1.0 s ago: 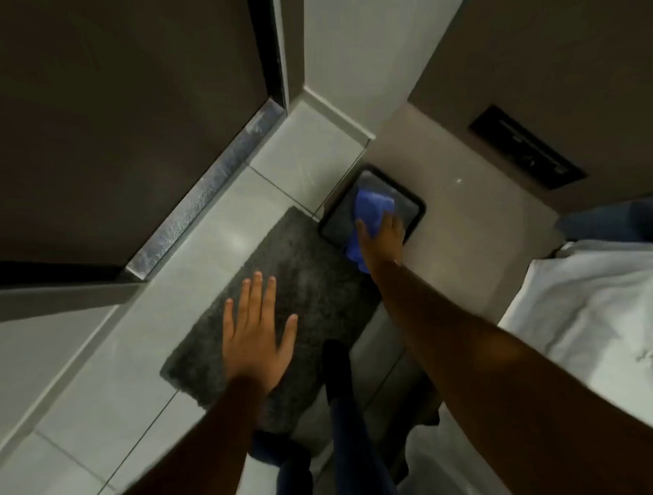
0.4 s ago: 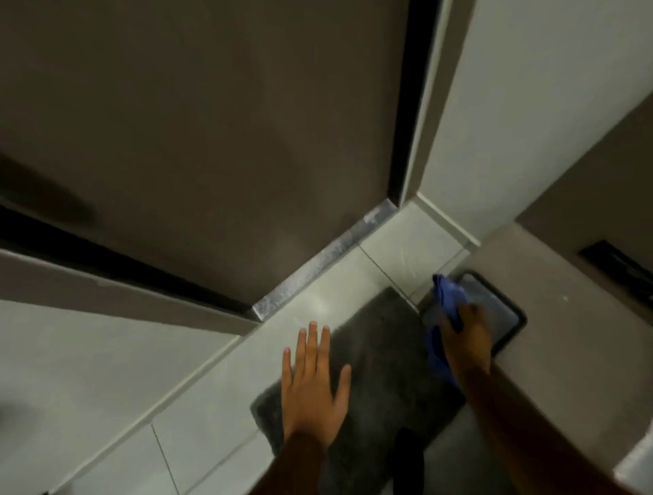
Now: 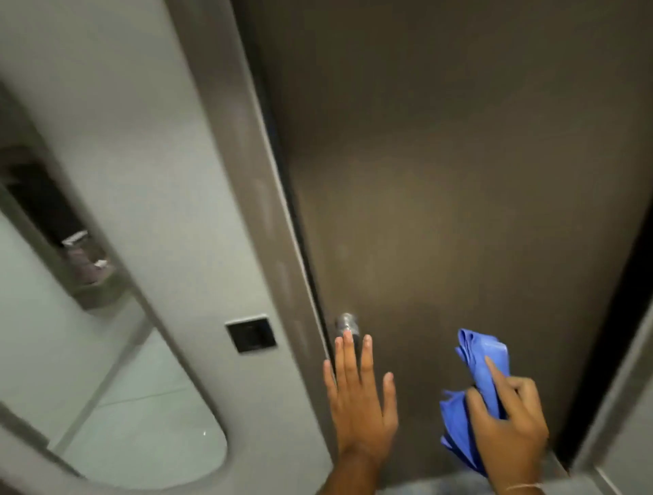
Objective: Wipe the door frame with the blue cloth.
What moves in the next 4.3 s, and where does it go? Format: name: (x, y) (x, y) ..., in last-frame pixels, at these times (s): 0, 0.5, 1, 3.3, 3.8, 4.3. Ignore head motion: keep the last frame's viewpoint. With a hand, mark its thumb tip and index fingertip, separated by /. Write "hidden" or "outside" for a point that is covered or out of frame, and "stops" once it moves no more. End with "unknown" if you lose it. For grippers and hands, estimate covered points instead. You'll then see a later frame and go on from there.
blue cloth: (475, 393) (280, 200) (240, 163) (245, 155) (281, 139) (323, 120)
left hand: (386, 374)/(363, 334) (199, 172)/(169, 133) (214, 161)/(180, 123) (203, 160)/(179, 126) (206, 166)/(179, 131) (270, 195)/(237, 157)
right hand: (474, 392)/(479, 366) (275, 197)/(279, 161) (226, 178)/(232, 125) (237, 163)/(243, 115) unknown

